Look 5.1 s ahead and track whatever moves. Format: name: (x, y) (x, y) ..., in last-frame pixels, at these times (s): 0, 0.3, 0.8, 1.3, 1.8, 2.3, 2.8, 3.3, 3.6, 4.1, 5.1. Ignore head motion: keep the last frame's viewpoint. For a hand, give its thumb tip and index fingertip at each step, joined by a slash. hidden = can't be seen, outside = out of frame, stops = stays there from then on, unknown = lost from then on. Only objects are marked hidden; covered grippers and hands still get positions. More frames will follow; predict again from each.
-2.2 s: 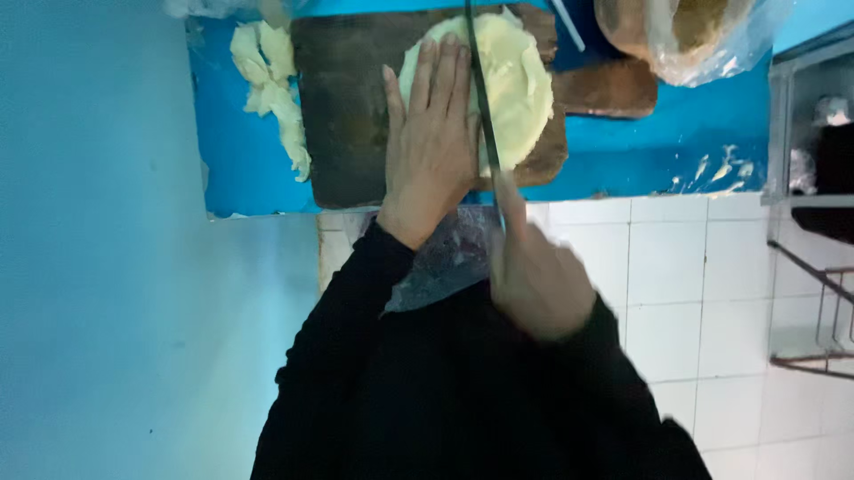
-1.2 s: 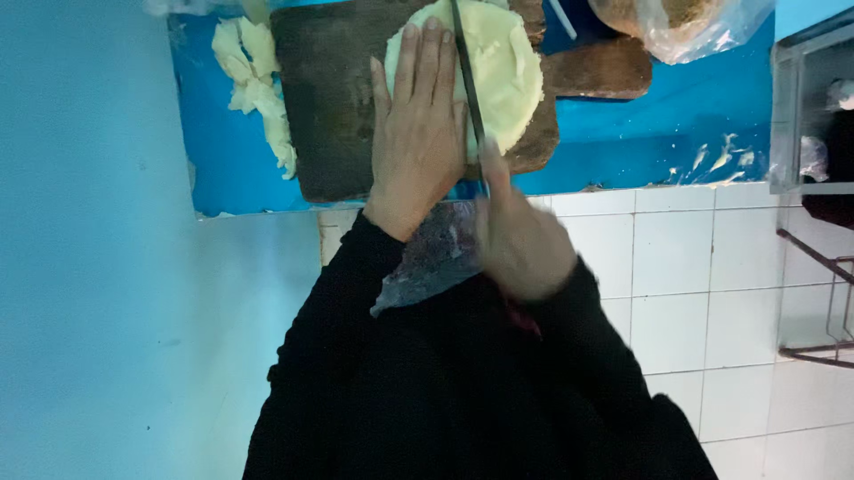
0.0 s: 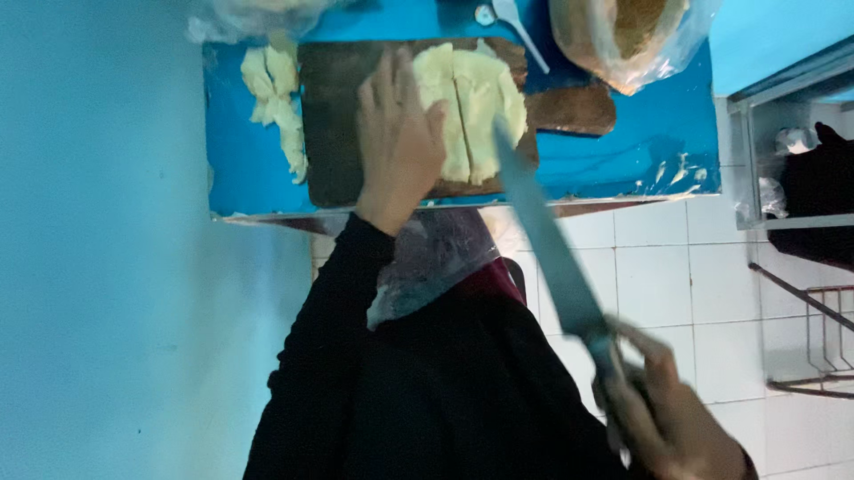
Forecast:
large kitchen knife: (554, 260) (522, 138) (554, 102) (552, 68) (524, 4) (524, 4) (524, 4) (524, 4) (524, 4) (524, 4) (555, 71)
stack of pale pastry wrappers: (456, 113) (435, 117) (383, 120) (448, 119) (520, 118) (492, 106) (482, 111) (480, 108) (485, 102) (460, 122) (456, 107)
left hand: (446, 104)/(409, 48) (443, 107)/(399, 73) (377, 96)/(368, 69) (417, 107)/(404, 77) (501, 189)/(489, 163) (497, 194)/(462, 150) (479, 158)/(453, 134) (477, 109)/(467, 109) (504, 111)/(468, 92) (442, 129)/(429, 76) (442, 152)/(419, 76)
right hand: (595, 366)/(596, 299) (547, 245)/(554, 194) (573, 221)/(588, 167) (555, 148)/(569, 99) (536, 69)/(531, 46) (485, 59)/(475, 42) (483, 66)/(477, 39) (490, 60)/(483, 40) (490, 61)/(487, 35) (506, 82)/(495, 34) (564, 177)/(575, 117)

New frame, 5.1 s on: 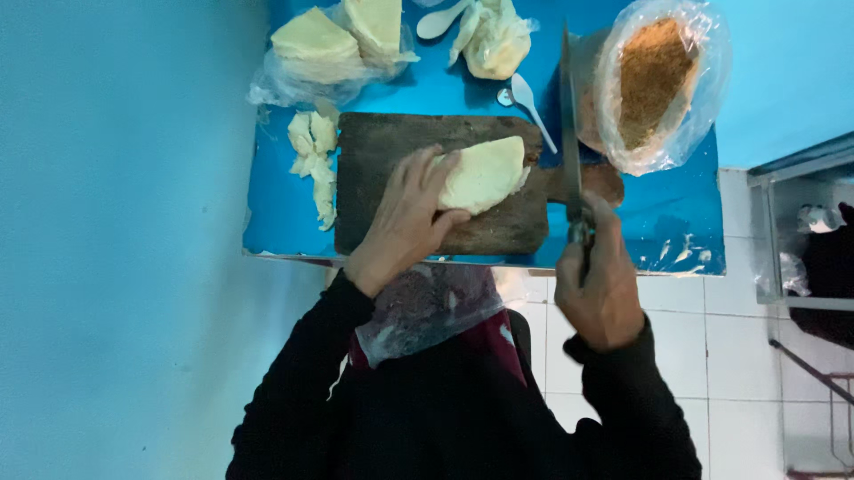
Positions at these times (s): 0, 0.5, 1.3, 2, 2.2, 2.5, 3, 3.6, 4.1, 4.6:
large kitchen knife: (572, 153) (485, 191) (480, 184) (473, 169) (470, 157) (478, 179) (472, 173) (470, 167) (482, 215) (521, 317)
stack of pale pastry wrappers: (480, 173) (475, 169) (467, 170) (470, 168) (469, 165) (470, 167) (468, 163) (465, 161) (435, 169) (432, 167)
left hand: (464, 212)/(450, 146) (447, 202)/(445, 129) (448, 223)/(461, 173) (461, 224)/(463, 178) (463, 219)/(462, 173) (458, 222)/(462, 177) (459, 218)/(463, 175) (467, 214)/(465, 171) stops
right hand: (577, 248)/(588, 196) (498, 292)/(512, 231) (494, 290)/(503, 229) (499, 283)/(496, 217) (495, 272)/(496, 201) (506, 292)/(505, 229) (500, 287)/(497, 225) (495, 280)/(493, 218) (495, 309)/(493, 243) (572, 416)/(571, 345)

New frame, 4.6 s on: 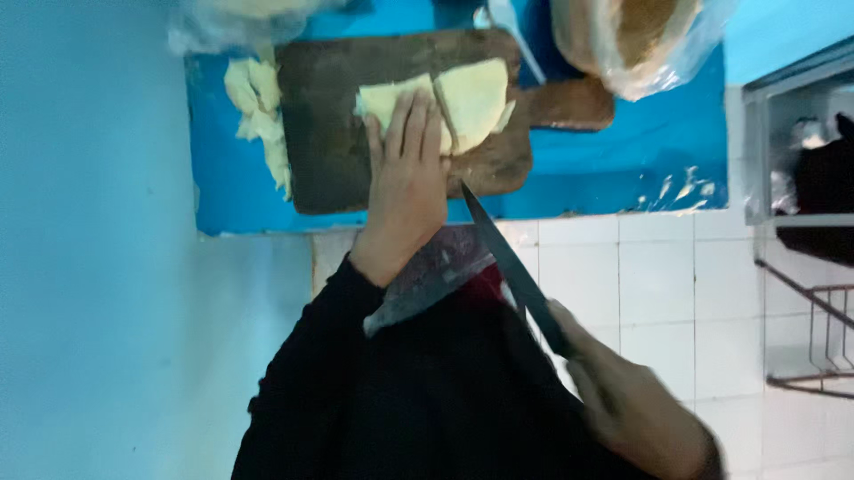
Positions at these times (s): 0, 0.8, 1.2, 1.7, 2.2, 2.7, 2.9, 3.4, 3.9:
large kitchen knife: (511, 269) (531, 24) outside outside stops
wooden cutting board: (408, 120) (408, 120) (408, 120) (408, 120) (408, 120) (408, 120) (408, 120) (425, 144) (450, 143)
stack of pale pastry wrappers: (400, 109) (422, 147) (400, 150) (372, 147) (379, 132) (407, 136) (376, 133) (296, 132) (252, 131)
wedge stack of pastry wrappers: (474, 103) (474, 103) (474, 103) (474, 103) (465, 135) (411, 146) (370, 143) (289, 132) (247, 133)
left hand: (445, 155)/(434, 105) (434, 152)/(415, 116) (393, 145)/(385, 125) (352, 137)/(352, 126) (370, 133)/(355, 118) (354, 129)/(367, 112) (351, 122)/(356, 109) (241, 126)/(263, 109) (193, 136)/(214, 102)
right hand: (569, 364)/(566, 292) (531, 42)/outside outside outside (481, 143)/(467, 74) (428, 153)/(423, 113) (403, 136)/(398, 88) (550, 188)/(545, 135) (585, 201)/(591, 140)

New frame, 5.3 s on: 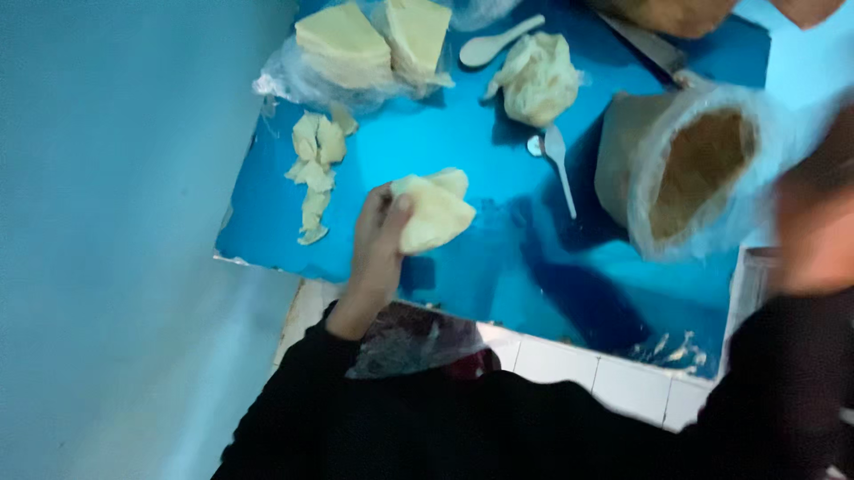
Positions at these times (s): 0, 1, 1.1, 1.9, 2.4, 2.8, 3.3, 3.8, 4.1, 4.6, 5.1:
stack of pale pastry wrappers: (432, 211) (442, 218) (443, 216) (459, 223) (473, 221) (528, 225) (517, 234) (408, 256) (445, 277) (462, 282) (545, 277)
wedge stack of pastry wrappers: (432, 213) (440, 222) (441, 220) (451, 226) (454, 227) (430, 197) (353, 120) (335, 136) stops
left hand: (401, 195)/(409, 183) (420, 217)/(420, 179) (438, 232)/(423, 176) (453, 267)/(435, 185) (448, 253)/(430, 184) (405, 199)/(403, 164) (337, 97)/(333, 63) (412, 277)/(429, 242) (436, 292)/(446, 244) (361, 265)/(449, 213) (441, 404)/(465, 367)
right hand: (669, 206)/(687, 139) (451, 255)/(453, 224) (469, 245)/(470, 213) (467, 249)/(488, 212) (472, 245)/(504, 214) (524, 242)/(528, 214) (524, 258)/(530, 225) (450, 303)/(474, 258) (458, 316)/(474, 267) (471, 305)/(479, 290) (547, 311)/(571, 294)

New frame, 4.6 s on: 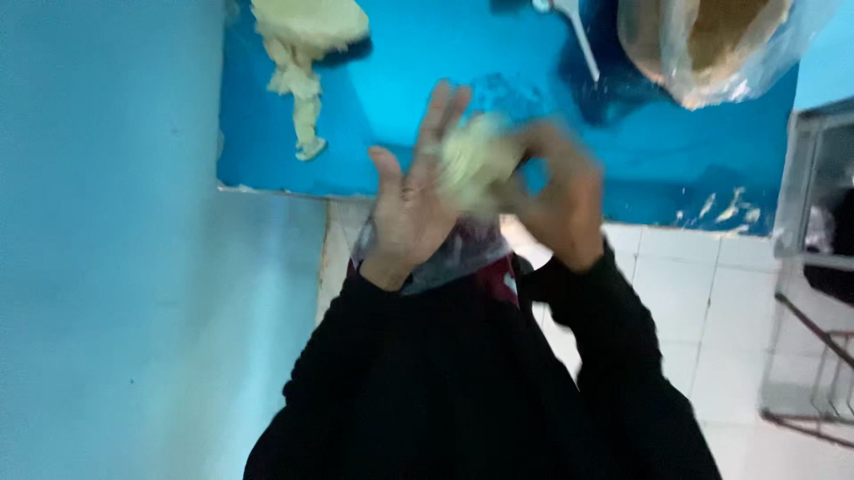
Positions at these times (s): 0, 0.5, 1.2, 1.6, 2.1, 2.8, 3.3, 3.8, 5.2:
stack of pale pastry wrappers: (478, 163) (568, 141) (506, 157) stops
clear plastic sheet: (454, 251) (454, 251) (423, 256) (425, 259) (446, 299) (598, 469) outside (671, 176) (476, 267)
left hand: (363, 148)/(451, 82) (479, 302)/(496, 263) (470, 317)/(487, 303) (368, 256)/(359, 245) (422, 294)/(416, 263) (474, 364)/(483, 338) outside (549, 130)/(531, 118) (416, 350)/(422, 346)
right hand: (491, 180)/(496, 157) (574, 173)/(600, 146) (530, 181)/(536, 151) (532, 236)/(525, 233) (498, 288)/(490, 279) (648, 348)/(624, 334) outside outside (525, 375)/(503, 343)

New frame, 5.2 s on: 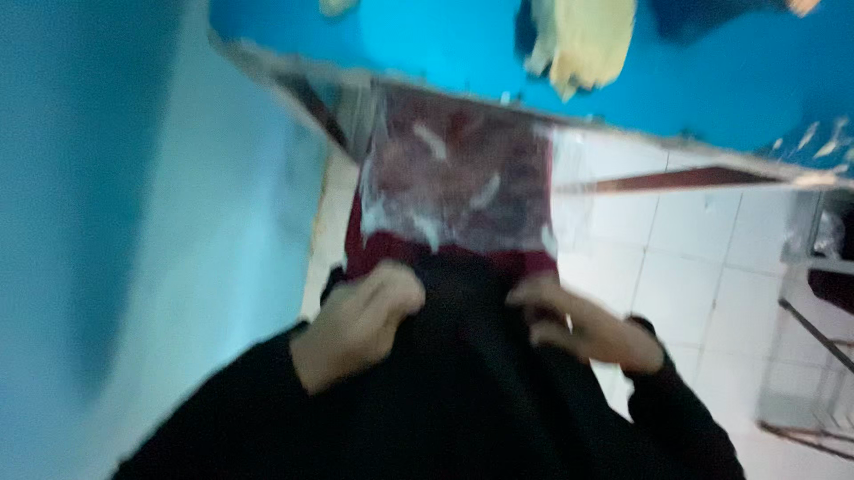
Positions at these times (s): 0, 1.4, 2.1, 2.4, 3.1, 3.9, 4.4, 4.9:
stack of pale pastry wrappers: (582, 40) (537, 42) outside (503, 31) (486, 23) outside stops
single thin pastry wrapper: hidden hidden hidden hidden (505, 13) (586, 27) stops
left hand: (412, 294)/(420, 289) (492, 166)/(502, 153) (471, 25)/outside (430, 2)/outside (496, 28)/outside outside outside outside
right hand: (535, 339)/(511, 301) (556, 41)/outside (638, 9)/outside (527, 14)/outside (545, 23)/(532, 25) outside outside unknown

